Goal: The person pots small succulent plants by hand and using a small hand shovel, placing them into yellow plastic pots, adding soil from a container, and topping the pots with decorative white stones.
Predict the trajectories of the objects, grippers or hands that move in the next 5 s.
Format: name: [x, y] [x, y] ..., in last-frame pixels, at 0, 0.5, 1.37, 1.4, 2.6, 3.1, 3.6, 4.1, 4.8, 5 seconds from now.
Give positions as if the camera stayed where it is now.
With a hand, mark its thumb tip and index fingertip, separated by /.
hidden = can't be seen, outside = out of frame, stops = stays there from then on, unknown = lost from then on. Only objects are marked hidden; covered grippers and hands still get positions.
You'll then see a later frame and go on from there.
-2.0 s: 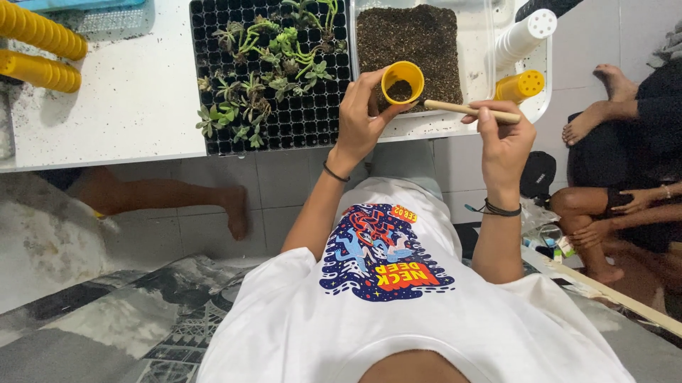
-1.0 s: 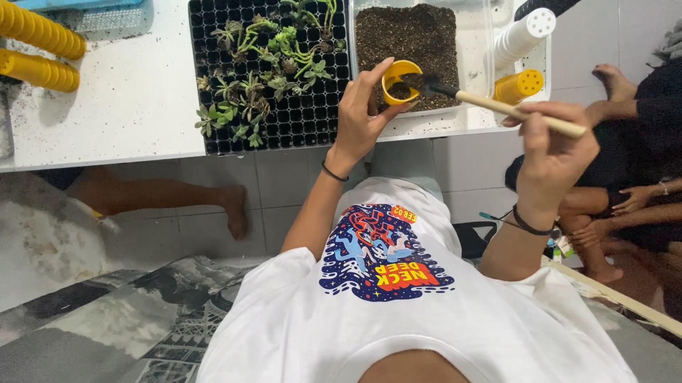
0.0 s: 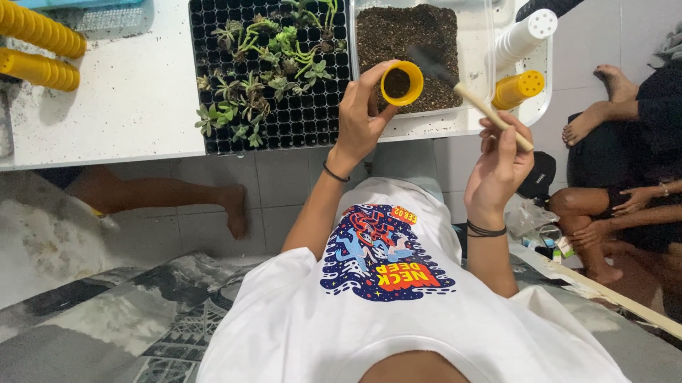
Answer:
small hand shovel with wooden handle: [471, 98] [464, 104] [471, 108] [474, 114] [447, 113] [464, 109] [505, 102] [520, 102] [517, 105] [492, 99]
left hand: [400, 98]/[391, 69] [398, 97]/[394, 71] [410, 109]/[387, 68] [409, 109]/[387, 68] [394, 100]/[381, 71] [395, 101]/[382, 70] [405, 99]/[381, 64] [408, 101]/[385, 66] [400, 99]/[389, 69] [394, 94]/[392, 70]
right hand: [510, 129]/[502, 117] [504, 135]/[500, 123] [513, 134]/[501, 124] [514, 135]/[503, 125] [473, 111]/[460, 111] [501, 103]/[487, 108] [565, 105]/[551, 110] [591, 108]/[572, 113] [557, 126]/[546, 124] [519, 110]/[510, 105]

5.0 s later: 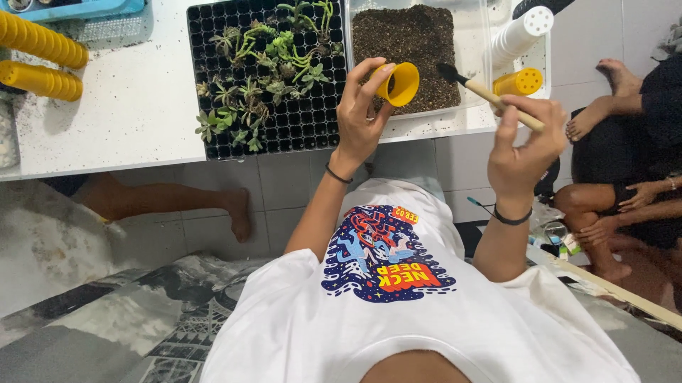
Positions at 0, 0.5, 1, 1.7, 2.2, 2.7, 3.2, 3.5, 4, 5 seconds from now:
small hand shovel with wooden handle: [488, 96] [452, 116] [451, 112] [528, 98] [507, 109] [467, 97] [466, 97] [489, 98] [507, 91] [443, 91]
left hand: [391, 93]/[388, 69] [393, 102]/[382, 71] [396, 99]/[380, 68] [405, 101]/[385, 69] [401, 100]/[386, 69] [399, 97]/[390, 71] [399, 99]/[390, 70] [399, 98]/[387, 69] [405, 99]/[388, 69] [395, 97]/[372, 64]
right hand: [515, 106]/[507, 102] [476, 115]/[465, 117] [481, 107]/[468, 109] [589, 105]/[576, 108] [560, 126]/[550, 122] [490, 99]/[480, 96] [492, 93]/[481, 94] [530, 97]/[516, 98] [561, 104]/[550, 101] [459, 89]/[451, 87]

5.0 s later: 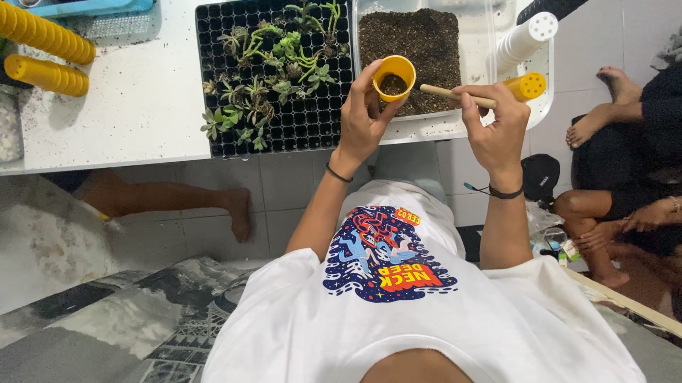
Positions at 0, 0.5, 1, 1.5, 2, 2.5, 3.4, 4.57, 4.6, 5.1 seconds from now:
small yellow plastic pot: [394, 79] [397, 77] [400, 79] [400, 79] [400, 79] [402, 80] [401, 82] [400, 85] [400, 86] [405, 90]
small hand shovel with wooden handle: [448, 94] [479, 84] [523, 77] [502, 79] [423, 59] [431, 61] [496, 72] [470, 107] [470, 110] [501, 73]
left hand: [400, 99]/[378, 66] [402, 98]/[381, 65] [405, 100]/[384, 67] [404, 100]/[384, 67] [404, 98]/[385, 66] [405, 101]/[386, 68] [404, 103]/[385, 72] [403, 104]/[385, 76] [403, 104]/[385, 76] [401, 104]/[393, 75]
right hand: [463, 92]/[456, 90] [513, 83]/[498, 84] [581, 86]/[567, 89] [539, 87]/[526, 89] [431, 59]/[429, 57] [442, 62]/[434, 57] [532, 76]/[518, 74] [500, 119]/[498, 112] [503, 120]/[500, 114] [526, 91]/[519, 83]

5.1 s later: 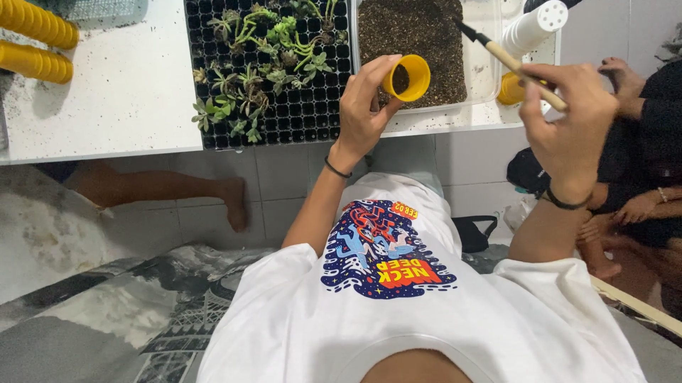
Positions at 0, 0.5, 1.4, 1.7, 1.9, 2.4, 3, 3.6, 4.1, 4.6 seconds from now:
small hand shovel with wooden handle: [508, 61] [478, 69] [475, 90] [487, 88] [504, 86] [537, 76] [521, 58] [458, 41] [460, 39] [478, 37]
right hand: [533, 80]/[526, 72] [489, 85]/[483, 75] [496, 85]/[486, 86] [519, 85]/[507, 84] [541, 83]/[527, 82] [596, 76]/[577, 76] [563, 73]/[550, 67] [470, 45]/[461, 41] [475, 35]/[465, 31] [507, 31]/[488, 36]

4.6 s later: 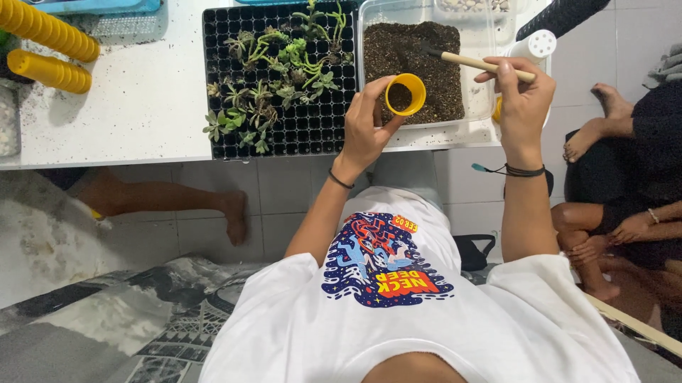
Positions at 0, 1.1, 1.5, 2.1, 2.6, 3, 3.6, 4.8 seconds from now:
small hand shovel with wooden handle: [474, 64] [505, 75] [513, 81] [492, 104] [525, 101] [480, 91] [448, 108] [533, 84]
right hand: [501, 59]/[483, 63] [555, 75]/[535, 76] [564, 83]/[547, 88] [534, 101]/[525, 102] [570, 114]/[558, 111] [500, 92]/[492, 90] [466, 103]/[456, 101] [587, 79]/[567, 84]

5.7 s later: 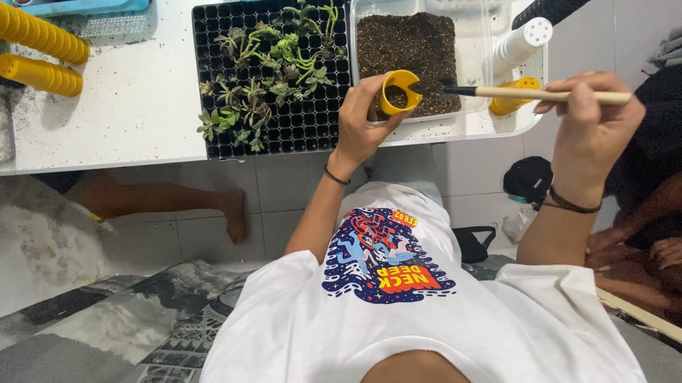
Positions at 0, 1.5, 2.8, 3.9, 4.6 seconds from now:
small hand shovel with wooden handle: [514, 94] [469, 98] [494, 97] [465, 101] [466, 106]
right hand: [574, 86]/[556, 93] [488, 91]/[475, 94] [550, 98]/[533, 100] [502, 133]/[491, 123] [502, 134]/[493, 123]

